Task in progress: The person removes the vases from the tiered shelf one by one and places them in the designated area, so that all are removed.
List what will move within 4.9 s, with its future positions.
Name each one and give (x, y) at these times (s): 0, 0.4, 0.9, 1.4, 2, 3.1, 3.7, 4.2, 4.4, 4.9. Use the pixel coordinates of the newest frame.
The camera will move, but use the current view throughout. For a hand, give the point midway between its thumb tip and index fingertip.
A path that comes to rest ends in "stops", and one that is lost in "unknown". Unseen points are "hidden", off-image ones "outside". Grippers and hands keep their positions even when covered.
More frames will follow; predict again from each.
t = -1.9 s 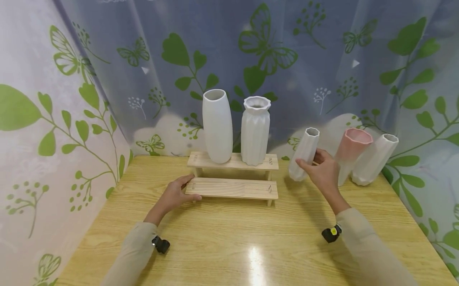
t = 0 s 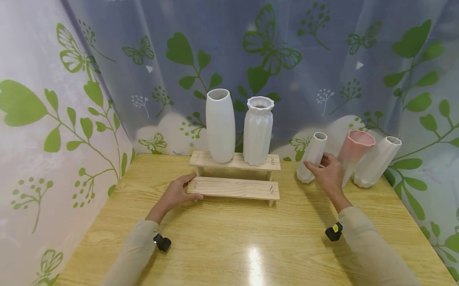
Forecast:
right hand: (307, 157) (308, 157) (310, 158) (314, 159) (305, 151) (268, 135) (259, 132) (256, 136) stops

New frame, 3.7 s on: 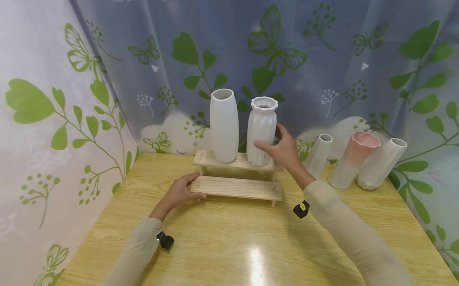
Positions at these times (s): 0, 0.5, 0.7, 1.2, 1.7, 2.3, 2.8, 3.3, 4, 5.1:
white ribbed vase with scalloped rim: (262, 132) (261, 132) (261, 132) (262, 132) (265, 132) (273, 135) (289, 136) (302, 142) (320, 154) (351, 173)
right hand: (262, 133) (260, 136) (260, 136) (259, 136) (260, 137) (268, 141) (284, 142) (295, 147) (312, 159) (340, 177)

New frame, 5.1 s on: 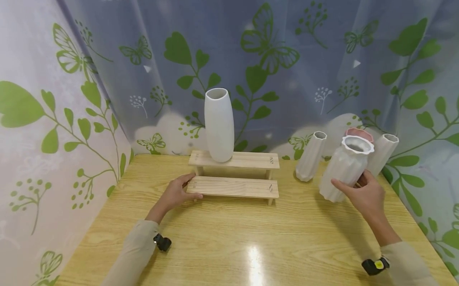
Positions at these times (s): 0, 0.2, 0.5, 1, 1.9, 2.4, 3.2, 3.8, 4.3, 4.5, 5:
white ribbed vase with scalloped rim: (345, 169) (351, 171) (361, 175) (374, 179) (378, 181) stops
right hand: (335, 174) (340, 176) (350, 177) (361, 182) (364, 183) (363, 185) (378, 189) (374, 193) (352, 185) (342, 182) (316, 172)

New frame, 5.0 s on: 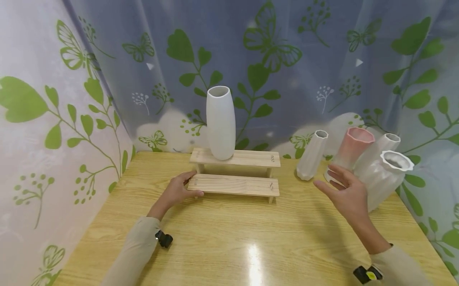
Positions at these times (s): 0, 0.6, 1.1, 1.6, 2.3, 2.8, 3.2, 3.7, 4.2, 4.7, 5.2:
tall smooth white vase: (221, 123) (221, 123) (221, 123) (221, 123) (221, 123) (221, 123) (221, 123) (221, 124) (222, 125) (229, 125) (243, 128)
right hand: (317, 171) (284, 156) (264, 145) (253, 132) (236, 120) (227, 122) (224, 123) (224, 123) (224, 125) (232, 125) (245, 130)

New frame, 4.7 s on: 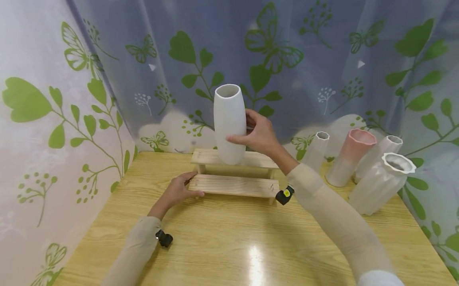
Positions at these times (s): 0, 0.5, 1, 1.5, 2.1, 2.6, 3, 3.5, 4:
tall smooth white vase: (230, 126) (244, 129) (264, 133) (284, 142) (305, 153) (315, 161) (322, 169) (330, 172) (332, 175)
right hand: (233, 126) (246, 131) (264, 135) (284, 143) (303, 153) (313, 161) (319, 167) (327, 170) (328, 172)

